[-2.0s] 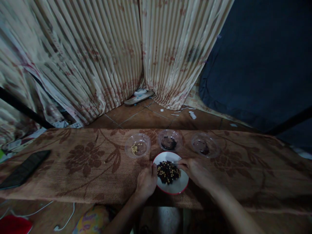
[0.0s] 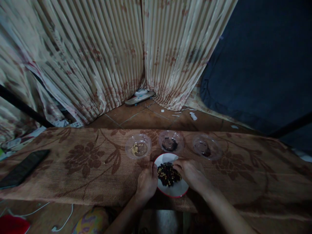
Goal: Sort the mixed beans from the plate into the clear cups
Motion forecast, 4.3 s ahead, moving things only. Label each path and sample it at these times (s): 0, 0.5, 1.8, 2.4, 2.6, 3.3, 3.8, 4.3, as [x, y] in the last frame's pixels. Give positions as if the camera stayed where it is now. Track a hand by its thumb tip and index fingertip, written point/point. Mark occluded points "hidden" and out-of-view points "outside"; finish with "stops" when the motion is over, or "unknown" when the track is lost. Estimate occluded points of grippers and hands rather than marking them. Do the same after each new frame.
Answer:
metal tweezers: [172, 166] [173, 165] [179, 163] [172, 165] [171, 165] [178, 156] [185, 149] [179, 163]
right hand: [174, 165]/[174, 171] [175, 165]/[174, 169] [181, 164]/[179, 165] [174, 166]/[172, 166] [174, 166]/[171, 167] [182, 158]/[179, 157] [186, 150]/[184, 149] [181, 164]/[179, 165]

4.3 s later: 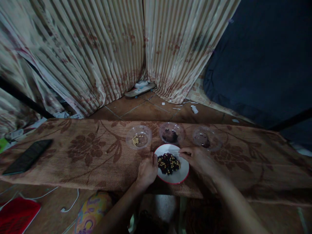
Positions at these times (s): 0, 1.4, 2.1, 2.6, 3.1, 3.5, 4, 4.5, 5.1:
metal tweezers: [178, 153] [174, 154] [177, 152] [155, 139] [177, 153] [177, 154] [175, 154] [175, 150] [165, 141]
right hand: [180, 154]/[178, 155] [177, 155]/[176, 157] [179, 153]/[176, 155] [156, 139]/[155, 139] [179, 153]/[177, 154] [178, 155]/[178, 159] [177, 156]/[177, 160] [180, 151]/[177, 152] [169, 143]/[167, 144]

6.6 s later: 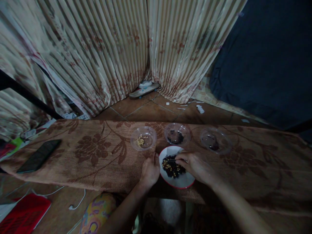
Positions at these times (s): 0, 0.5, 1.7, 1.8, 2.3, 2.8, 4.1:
metal tweezers: [175, 161] [175, 159] [172, 147] [161, 140] [182, 160] [179, 160] [177, 150]
right hand: [177, 161]/[174, 163] [176, 161]/[172, 161] [176, 148]/[172, 148] [164, 142]/[162, 143] [185, 159]/[181, 160] [181, 161]/[178, 162] [179, 151]/[176, 152]

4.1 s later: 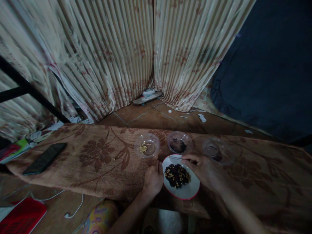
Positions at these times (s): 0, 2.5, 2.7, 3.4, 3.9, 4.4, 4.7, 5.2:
metal tweezers: [180, 158] [187, 168] [189, 165] [184, 167] [181, 167] [181, 167] [183, 167] [174, 151]
right hand: [183, 159]/[179, 160] [189, 169]/[188, 173] [192, 167]/[189, 169] [186, 169]/[184, 172] [184, 168]/[181, 169] [184, 168]/[181, 170] [185, 167]/[182, 170] [178, 152]/[175, 152]

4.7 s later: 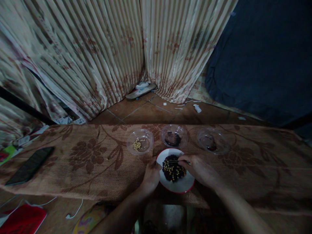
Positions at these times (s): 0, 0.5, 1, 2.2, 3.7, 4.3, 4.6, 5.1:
metal tweezers: [177, 161] [167, 147] [179, 149] [175, 161] stops
right hand: [180, 162]/[177, 165] [171, 147]/[168, 147] [179, 149]/[176, 149] [178, 161]/[177, 164] [180, 160]/[178, 162] [177, 162]/[175, 164] stops

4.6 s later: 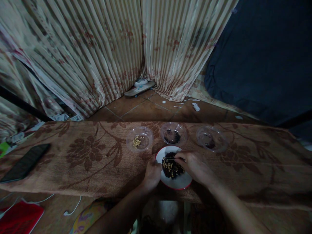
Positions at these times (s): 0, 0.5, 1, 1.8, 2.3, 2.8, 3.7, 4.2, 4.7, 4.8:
metal tweezers: [174, 158] [173, 158] [174, 159] [174, 159] [174, 159] [176, 156] [184, 153] stops
right hand: [176, 159]/[174, 161] [175, 158]/[173, 160] [175, 159]/[174, 161] [175, 159]/[174, 162] [177, 160]/[175, 162] [179, 157]/[176, 159] [187, 155]/[184, 154] [189, 155]/[187, 157] stops

